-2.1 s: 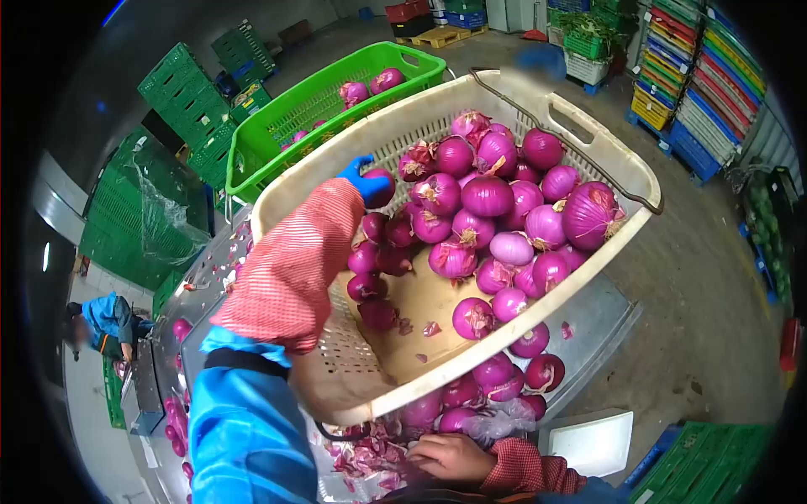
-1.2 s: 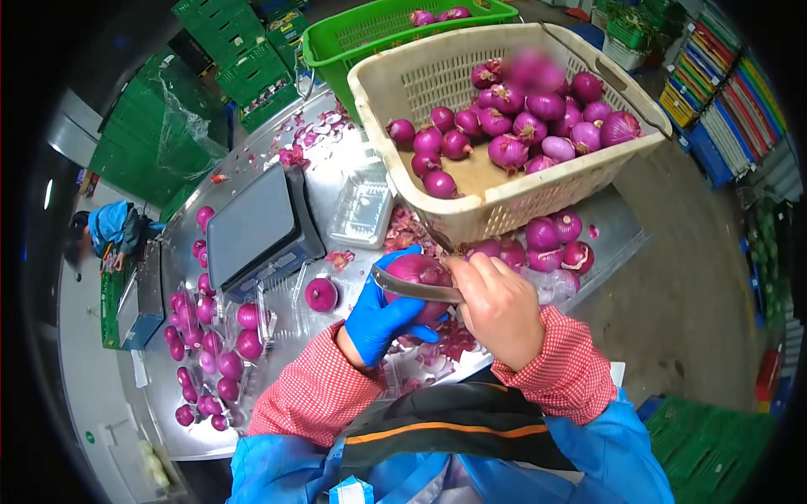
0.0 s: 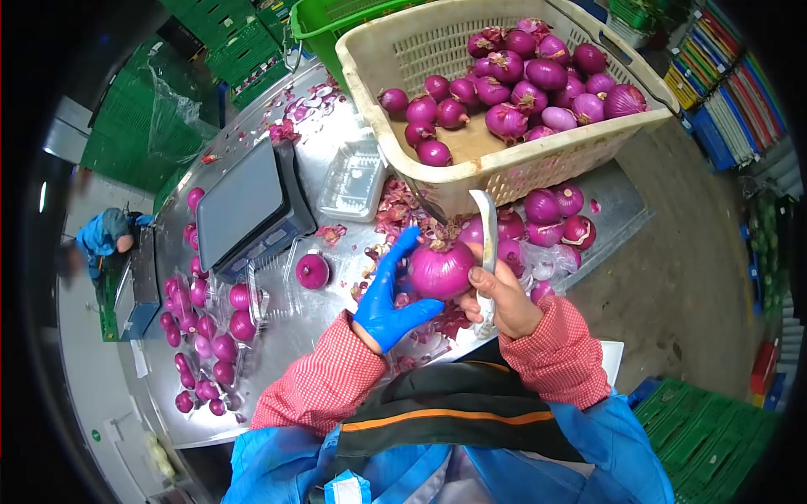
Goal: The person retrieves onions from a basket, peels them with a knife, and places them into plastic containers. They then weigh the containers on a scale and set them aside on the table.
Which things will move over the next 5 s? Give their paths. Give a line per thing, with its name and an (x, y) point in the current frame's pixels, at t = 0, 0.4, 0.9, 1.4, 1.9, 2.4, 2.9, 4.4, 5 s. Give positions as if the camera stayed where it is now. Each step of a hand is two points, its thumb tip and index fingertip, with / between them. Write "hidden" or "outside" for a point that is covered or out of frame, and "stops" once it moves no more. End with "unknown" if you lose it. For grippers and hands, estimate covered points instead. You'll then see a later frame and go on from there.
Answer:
curved peeling knife: (487, 252) (437, 290) (476, 258) (404, 262) (435, 260) hidden hidden (543, 275) (423, 274)
dark red onion: (440, 268) (412, 282) (413, 294) (422, 286) (430, 298) (515, 220) stops
large purple onion: (522, 163) (522, 163) (522, 163) (522, 163) (522, 163) (522, 163) (522, 163) (537, 92) (398, 265)
left hand: (439, 305)/(414, 234) (429, 307)/(405, 246) (426, 320)/(404, 251) (432, 308)/(403, 246) (439, 322)/(412, 256) (397, 207)/(400, 161) (423, 68)/(420, 57) (548, 89)/(538, 75) (354, 259)/(406, 220)
right hand: (469, 266)/(453, 246) (469, 289)/(458, 261) (487, 261)/(483, 241) (399, 299)/(418, 244) (422, 310)/(424, 261) (512, 240)/(538, 199) (501, 301)/(499, 281) (534, 274)/(533, 265) (466, 279)/(458, 250)

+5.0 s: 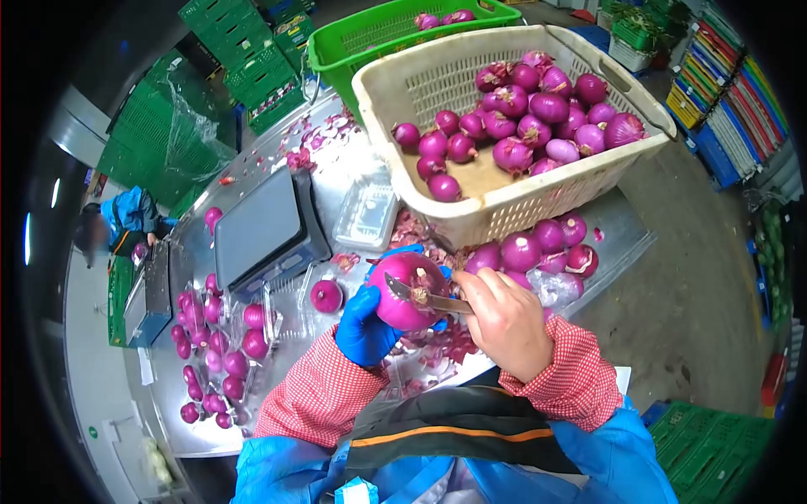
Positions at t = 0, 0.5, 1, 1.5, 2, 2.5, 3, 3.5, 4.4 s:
curved peeling knife: (431, 300) (441, 310) (455, 284) (439, 304) (435, 322) (420, 316) (444, 295) (415, 312) (450, 273)
large purple onion: (409, 291) (401, 318) (425, 313) (405, 318) (410, 331) (398, 315) stops
left hand: (370, 285)/(417, 251) (375, 329)/(391, 275) (444, 342)/(406, 269) (420, 340)/(392, 287) (422, 354)/(403, 298) (416, 336)/(383, 281) (406, 338)/(393, 282) (416, 337)/(392, 283) (415, 344)/(396, 285)
right hand: (470, 305)/(463, 278) (468, 315)/(461, 286) (443, 317)/(451, 277) (450, 323)/(454, 304) (462, 314)/(456, 304) (454, 318)/(447, 306) (465, 301)/(457, 283) (447, 312)/(445, 303) (420, 310)/(423, 314)

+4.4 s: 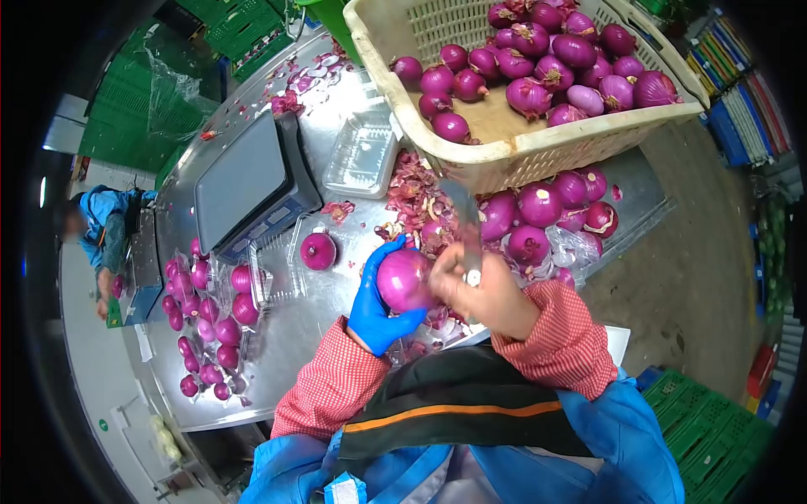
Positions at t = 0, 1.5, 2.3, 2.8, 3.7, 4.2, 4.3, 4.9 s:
curved peeling knife: (469, 233) (417, 268) (364, 250) (341, 248) (294, 280) (311, 290) (319, 288) (290, 315)
large purple onion: (407, 280) (347, 272) (352, 257) (324, 265) (243, 279) stops
round red onion: (318, 251) (318, 251) (318, 251) (314, 308) (248, 306) stops
clear plastic tray: (315, 260) (315, 260) (351, 265) (335, 284) (251, 294) stops
left hand: (423, 315)/(398, 242) (356, 284)/(329, 250) (310, 256)/(305, 246) (280, 299)/(288, 292) (203, 354)/(206, 353) (221, 297)/(214, 295) (215, 295)/(215, 299) (288, 348)/(250, 320)
right hand: (432, 278)/(435, 283) (416, 301)/(421, 291) (369, 276)/(379, 264) (331, 268)/(330, 262) (301, 309)/(301, 307) (313, 317)/(318, 314) (318, 314)/(324, 312) (287, 321)/(280, 305)

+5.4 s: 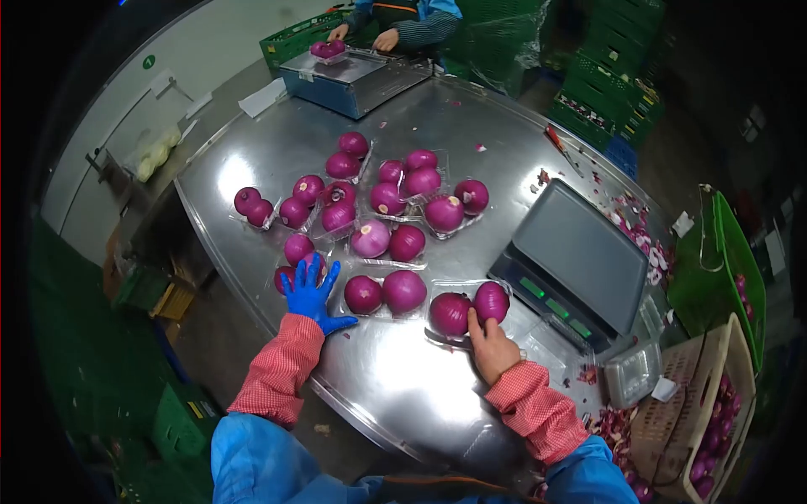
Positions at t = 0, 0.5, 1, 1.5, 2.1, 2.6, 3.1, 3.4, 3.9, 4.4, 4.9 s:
curved peeling knife: (451, 343) (409, 285) (450, 358) (496, 437) (579, 499) hidden hidden hidden outside outside (645, 485)
large purple onion: (490, 302) (464, 263) (465, 210) (494, 183) stops
round red onion: (451, 314) (423, 262) (429, 210) hidden hidden hidden hidden hidden hidden hidden hidden
clear plastic tray: (469, 311) (443, 266) (447, 212) hidden hidden hidden hidden hidden hidden hidden hidden
purple onion with dry roots: hidden hidden hidden hidden (707, 411) hidden hidden hidden (730, 414) (657, 489) outside
clear tray of two onions: (385, 294) (378, 244) (372, 200) hidden hidden hidden hidden hidden hidden hidden hidden
right hand: (478, 340)/(476, 310) (441, 278)/(445, 251) (438, 233)/(449, 208) (493, 458)/(491, 444) outside outside outside outside outside outside outside/(642, 496)

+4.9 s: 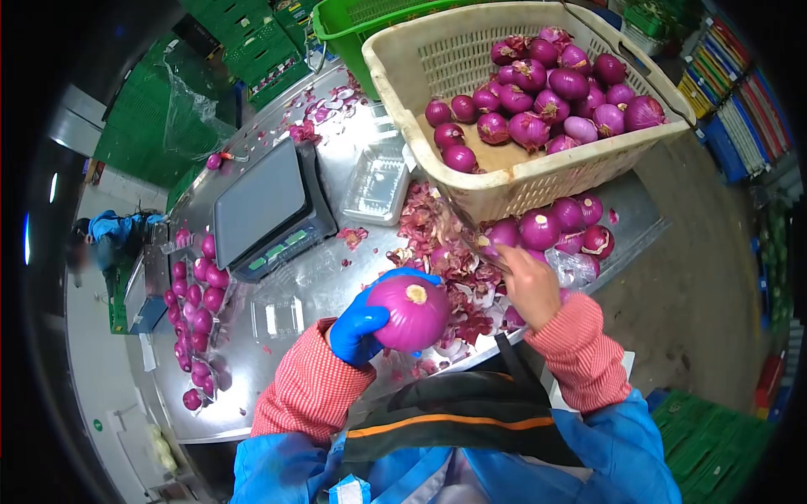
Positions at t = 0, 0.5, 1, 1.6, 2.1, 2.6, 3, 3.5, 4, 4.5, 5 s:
curved peeling knife: (477, 239) (498, 260) (425, 309) (418, 302) (418, 306) (418, 309) (435, 302) (494, 272) (517, 271) (553, 216) (441, 282)
purple onion with dry roots: (409, 312) (459, 270) (422, 299) (424, 318) (386, 318) (307, 269) (310, 265) hidden hidden hidden (303, 266)
red onion with pale stem: (493, 127) (493, 127) (493, 127) (493, 127) (493, 127) (493, 127) (493, 127) (493, 127) (492, 134) (488, 151) (421, 292)
left hand: (387, 306)/(424, 271) (465, 311)/(412, 226) (442, 324)/(416, 271) (432, 339)/(409, 291) (404, 338)/(372, 291) (323, 277)/(297, 255) (317, 278)/(297, 249) (506, 119)/(510, 105) (492, 127)/(481, 118) (497, 155)/(492, 110) (424, 317)/(432, 252)
right hand: (501, 269)/(496, 248) (483, 269)/(464, 256) (464, 297)/(459, 284) (456, 294)/(449, 287) (390, 334)/(397, 319) (412, 326)/(417, 315) (427, 312)/(434, 304) (493, 277)/(496, 271) (516, 278)/(519, 268) (550, 228)/(551, 218) (476, 268)/(468, 248)

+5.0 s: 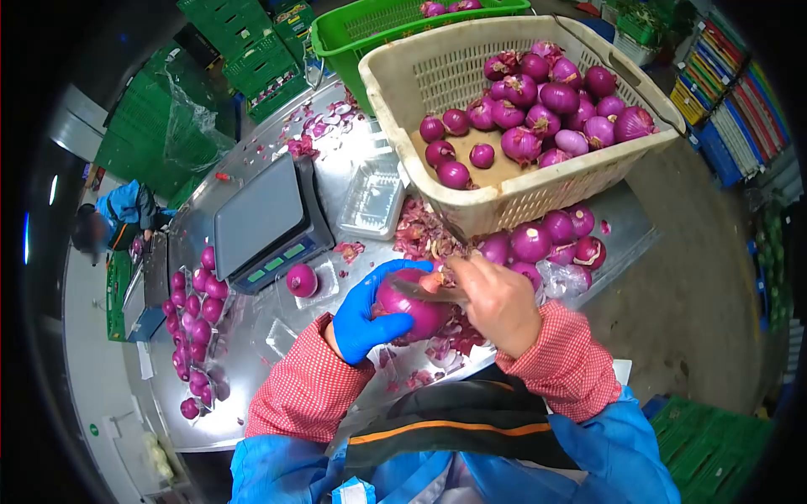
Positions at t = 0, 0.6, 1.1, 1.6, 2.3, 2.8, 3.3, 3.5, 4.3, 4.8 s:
curved peeling knife: (432, 294) (470, 257) (448, 285) (448, 311) (496, 272) (471, 280) (432, 306) (406, 313) (332, 251) (297, 296)
purple onion with dry roots: (301, 280) (301, 280) (301, 280) (301, 280) (301, 280) (301, 280) (301, 280) (302, 286) (303, 312) (241, 356)
red onion with pale stem: (414, 304) (419, 288) (410, 298) (432, 320) (424, 299) (419, 304) (312, 283) (319, 279) (325, 283) (249, 331)
clear plastic tray: (313, 283) (313, 283) (313, 283) (313, 283) (313, 283) (313, 283) (313, 283) (313, 283) (311, 301) (248, 346)
left hand: (415, 327)/(424, 265) (427, 317)/(420, 248) (408, 311)/(409, 273) (433, 330)/(438, 293) (440, 327)/(415, 260) (437, 329)/(414, 272) (329, 296)/(298, 262) (318, 286)/(302, 261) (281, 294)/(287, 290) (228, 358)/(229, 354)
right hand: (467, 281)/(459, 261) (449, 294)/(455, 254) (445, 309)/(444, 275) (475, 296)/(468, 279) (468, 322)/(469, 323) (449, 322)/(450, 316) (428, 331)/(439, 333) (404, 335)/(412, 332) (331, 280)/(332, 276) (299, 320)/(300, 313)

